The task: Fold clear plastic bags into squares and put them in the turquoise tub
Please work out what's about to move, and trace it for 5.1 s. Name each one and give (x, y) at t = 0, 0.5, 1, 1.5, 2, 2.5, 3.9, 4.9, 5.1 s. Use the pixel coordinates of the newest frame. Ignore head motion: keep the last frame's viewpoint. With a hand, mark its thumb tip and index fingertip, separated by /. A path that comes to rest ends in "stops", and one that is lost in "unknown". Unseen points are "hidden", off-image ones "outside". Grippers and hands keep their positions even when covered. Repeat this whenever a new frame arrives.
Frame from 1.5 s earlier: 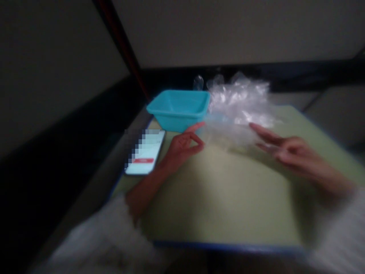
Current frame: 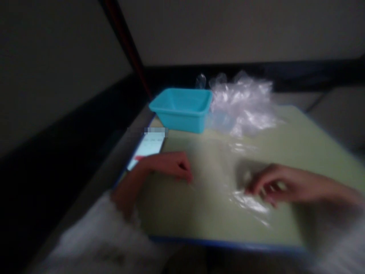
clear plastic bag: (225, 177) (229, 186) (239, 190) (243, 192) (242, 192) (242, 193) (238, 190) stops
left hand: (193, 181)/(184, 186) (201, 175)/(200, 177) (225, 201)/(236, 176) (229, 208)/(241, 181) (225, 183)/(231, 166) (220, 178)/(223, 158) (211, 166)/(214, 147) (206, 158)/(209, 145) (206, 159)/(210, 145)
right hand: (266, 203)/(252, 200) (292, 236)/(265, 227) (255, 163)/(247, 157) (244, 167)/(238, 142) (243, 165)/(235, 146) (242, 162)/(238, 146) (240, 153)/(235, 140) (244, 155)/(235, 142) (247, 161)/(235, 152)

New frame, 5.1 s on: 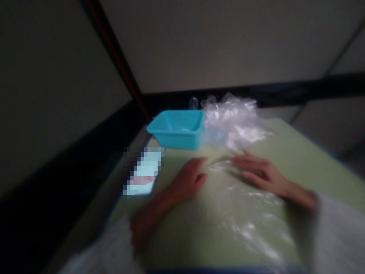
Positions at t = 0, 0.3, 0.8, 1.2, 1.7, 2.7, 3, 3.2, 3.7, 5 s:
clear plastic bag: (237, 207) (238, 207) (238, 210) (238, 210) (238, 209) (236, 204) (235, 205) (236, 204) (236, 203) (232, 188)
left hand: (205, 175)/(207, 160) (208, 181)/(213, 167) (210, 185)/(219, 176) (210, 185)/(218, 176) (210, 184)/(218, 176) (219, 198)/(227, 180) (215, 191)/(223, 176) (209, 183)/(216, 167) (200, 169)/(204, 159) (226, 211)/(224, 215)
right hand: (244, 175)/(232, 167) (247, 182)/(241, 184) (239, 197)/(226, 188) (242, 202)/(231, 197) (245, 188)/(233, 179) (241, 201)/(227, 196) (241, 201)/(227, 197) (241, 201)/(227, 197) (242, 184)/(231, 178) unknown

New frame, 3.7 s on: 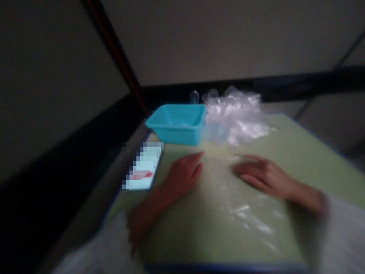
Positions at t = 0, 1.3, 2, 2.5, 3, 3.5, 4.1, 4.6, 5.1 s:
clear plastic bag: (236, 199) (233, 184) (229, 176) (228, 177) (228, 177) (227, 175) (231, 196) (233, 203) (231, 208)
left hand: (200, 165)/(204, 154) (226, 208)/(224, 211) (227, 215)/(236, 207) (226, 219)/(235, 215) (237, 243)/(251, 206) (231, 226)/(242, 198) (238, 239)/(251, 219) (239, 249)/(251, 228) (228, 209)/(237, 196)

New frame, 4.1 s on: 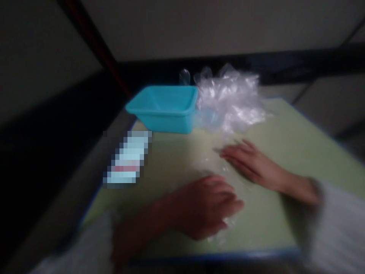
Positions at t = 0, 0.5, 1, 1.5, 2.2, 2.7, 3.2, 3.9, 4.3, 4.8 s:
clear plastic bag: (224, 186) (226, 193) (224, 198) (224, 198) (222, 194) (221, 193) (216, 190) (219, 189) (220, 189) (221, 191)
left hand: (230, 229)/(243, 208) (231, 239)/(244, 217) (220, 200)/(230, 186) (222, 212)/(232, 179) (221, 203)/(223, 163) (215, 186)/(215, 157) (212, 181)/(212, 155) (207, 176)/(211, 153) (201, 167)/(204, 146) (203, 156)/(204, 144)
right hand: (233, 165)/(221, 158) (239, 173)/(225, 172) (239, 171)/(226, 169) (243, 167)/(229, 164) (256, 153)/(243, 148) (248, 157)/(234, 148) (231, 254)/(209, 226) (236, 255)/(226, 248) (238, 254)/(232, 250) (237, 250)/(236, 254)

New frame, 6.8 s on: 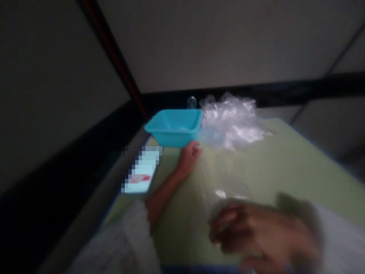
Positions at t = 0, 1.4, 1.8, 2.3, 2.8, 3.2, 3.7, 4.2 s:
clear plastic bag: (225, 202) (227, 200) (224, 199) (222, 204) (225, 210) (221, 206) (220, 202) (220, 202)
left hand: (201, 152)/(201, 147) (201, 171)/(206, 167) (197, 171)/(203, 165) (223, 193)/(227, 197) (220, 183)/(223, 185) (199, 175)/(201, 161) (201, 174)/(206, 161) (201, 178)/(208, 165)
right hand: outside/(222, 265) (241, 163)/(234, 160) (238, 161)/(232, 157) (238, 166)/(232, 165) (234, 177)/(228, 174) (230, 212)/(216, 202) (234, 270)/(210, 242) outside/(200, 258)

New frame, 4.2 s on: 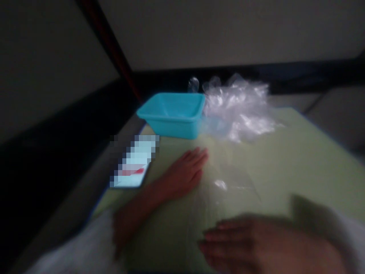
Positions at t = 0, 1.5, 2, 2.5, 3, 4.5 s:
clear plastic bag: (222, 199) (228, 216) (228, 219) (228, 218) (228, 220) (226, 216)
left hand: (202, 172)/(209, 158) (220, 176)/(232, 176) (218, 176)/(237, 168) (220, 179)/(238, 163) (218, 177)/(235, 161) (206, 169)/(227, 161)
right hand: outside/(199, 266) (253, 169)/(252, 193) (257, 170)/(251, 192) (254, 165)/(253, 190) (253, 173)/(251, 196) (250, 171)/(252, 193)

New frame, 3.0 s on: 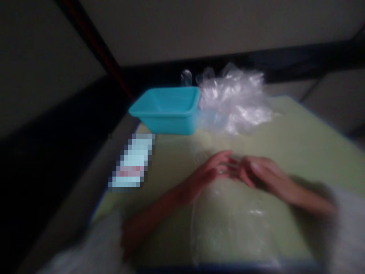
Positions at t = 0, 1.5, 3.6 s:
clear plastic bag: (229, 210) (227, 207) (226, 161)
left hand: (216, 170)/(234, 153) (204, 163)/(225, 153) (215, 166)/(223, 158)
right hand: (251, 163)/(250, 186) (248, 162)/(251, 183) (253, 163)/(244, 134)

